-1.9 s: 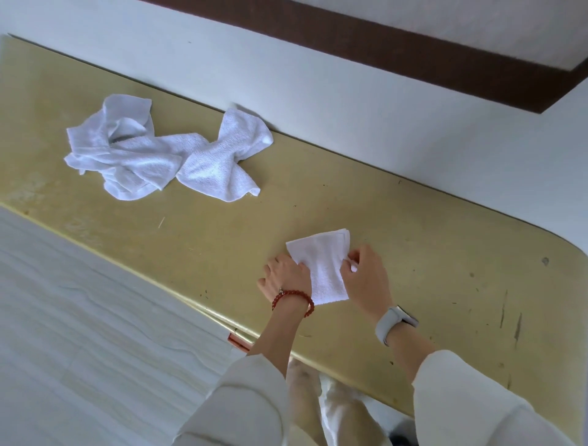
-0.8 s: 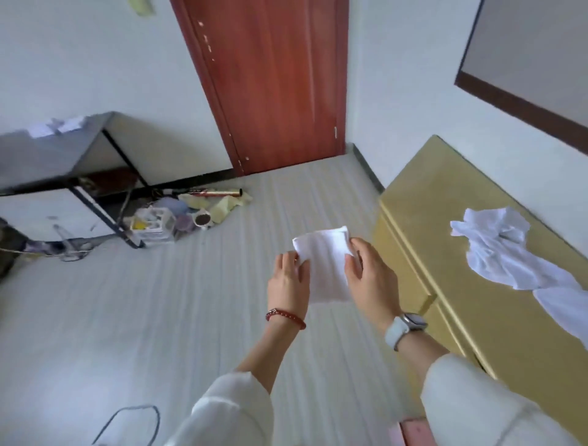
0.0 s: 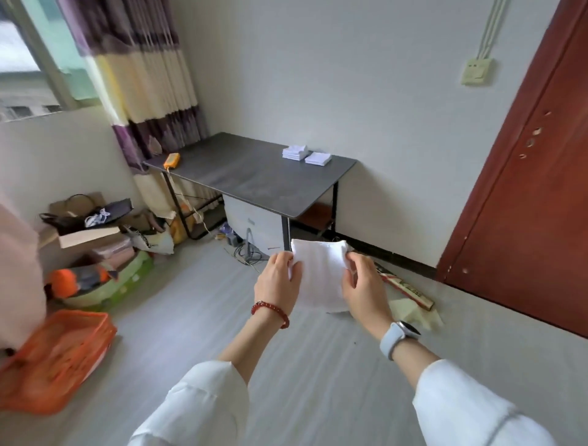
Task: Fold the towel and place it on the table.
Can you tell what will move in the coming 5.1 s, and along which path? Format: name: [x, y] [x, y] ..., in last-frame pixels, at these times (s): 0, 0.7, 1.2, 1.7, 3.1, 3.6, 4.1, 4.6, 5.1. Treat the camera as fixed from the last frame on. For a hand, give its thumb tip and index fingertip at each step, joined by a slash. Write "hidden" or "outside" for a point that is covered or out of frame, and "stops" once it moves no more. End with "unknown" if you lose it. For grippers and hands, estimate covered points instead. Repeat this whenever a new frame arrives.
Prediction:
white towel: [321, 275] [247, 164] [282, 137] [308, 137] [297, 121] hidden hidden hidden hidden
left hand: [296, 259]/[292, 264] [240, 166]/[237, 167] [281, 143]/[281, 144] [308, 145]/[307, 148] [328, 118]/[335, 119] [396, 180]/[418, 187] outside unknown
right hand: [349, 275]/[347, 260] [263, 166]/[263, 165] [297, 146]/[298, 146] [323, 148]/[324, 148] [348, 139]/[349, 138] [403, 244]/[420, 243] unknown

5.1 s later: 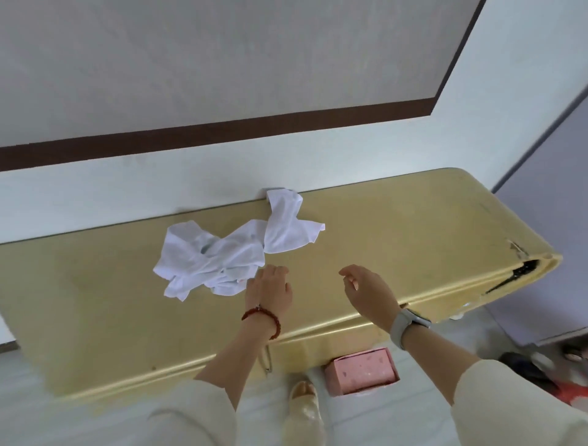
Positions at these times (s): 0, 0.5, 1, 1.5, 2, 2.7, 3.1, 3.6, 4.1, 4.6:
white towel: [288, 225] [286, 212] [340, 198] [425, 151] [438, 206] [422, 232] [409, 233] [406, 235] [408, 236] [390, 235]
left hand: [285, 276]/[286, 262] [294, 251]/[290, 247] [333, 194]/[323, 198] [374, 131]/[369, 133] [397, 246]/[400, 245] [371, 236]/[372, 237] [357, 228]/[357, 230] [355, 230]/[355, 231] [400, 245]/[381, 241] [388, 256]/[388, 251]
right hand: [348, 279]/[339, 272] [310, 240]/[308, 238] [360, 184]/[354, 188] [454, 107]/[444, 110] [485, 209]/[477, 214] [451, 215]/[443, 216] [427, 211]/[421, 212] [422, 216]/[417, 216] [429, 227]/[419, 222] [426, 253]/[421, 253]

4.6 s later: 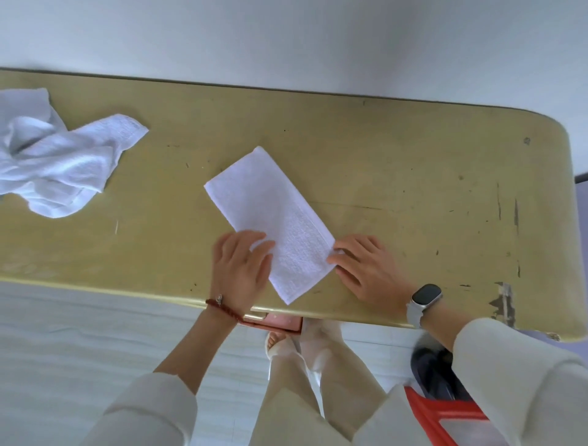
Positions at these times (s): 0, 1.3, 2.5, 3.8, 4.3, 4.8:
white towel: [272, 223] [252, 228] [251, 220] [249, 218] [257, 215] [235, 197]
left hand: [266, 248]/[270, 241] [238, 238]/[240, 240] [201, 209]/[206, 216] [233, 222]/[214, 208] [217, 220]/[215, 225] [205, 213]/[202, 215]
right hand: [340, 262]/[333, 259] [283, 195]/[268, 194] [258, 175]/[251, 174] [257, 198]/[253, 172] [282, 188]/[286, 197] [259, 171]/[258, 170]

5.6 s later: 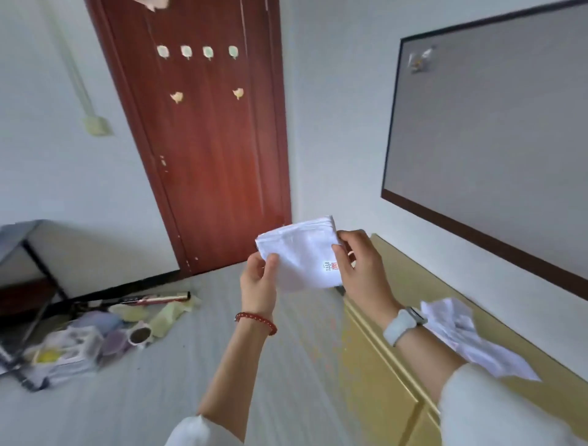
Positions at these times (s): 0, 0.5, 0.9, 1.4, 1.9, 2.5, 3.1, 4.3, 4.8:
white towel: [301, 256] outside outside outside outside outside outside stops
left hand: [275, 255]/[278, 262] outside outside outside outside outside outside outside outside
right hand: [335, 245]/[334, 242] [38, 169]/[29, 165] outside outside outside outside outside outside outside

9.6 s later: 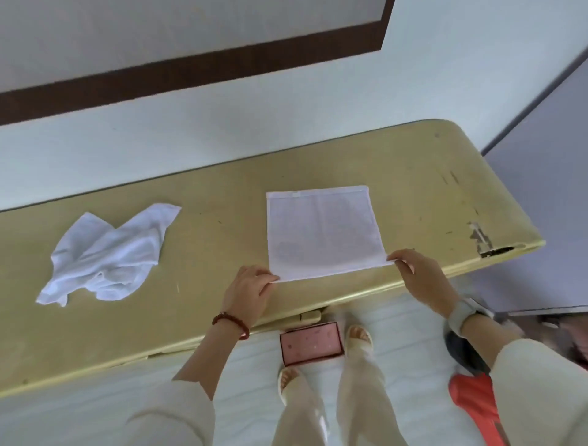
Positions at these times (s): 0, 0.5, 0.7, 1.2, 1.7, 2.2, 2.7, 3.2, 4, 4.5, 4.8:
white towel: [324, 233] [327, 222] [326, 216] [325, 217] [327, 216] [322, 215] [322, 214] [321, 211] [314, 214] [305, 216] [303, 216]
left hand: [269, 281]/[276, 277] [267, 216]/[271, 218] [267, 197]/[272, 198] [266, 201]/[267, 203] [268, 207]/[268, 211] [299, 199]/[300, 203] [297, 197]/[300, 203] [302, 217]/[294, 210] [304, 234]/[308, 230] [343, 273]/[330, 262] [324, 263]/[327, 257]
right hand: [399, 263]/[389, 261] [387, 213]/[376, 210] [377, 193]/[367, 190] [368, 189]/[362, 187] [366, 187]/[363, 185] [329, 195]/[326, 199] [327, 190]/[325, 198] [321, 208]/[314, 202] [360, 212]/[352, 208] [355, 240]/[352, 239] [352, 234]/[351, 238]

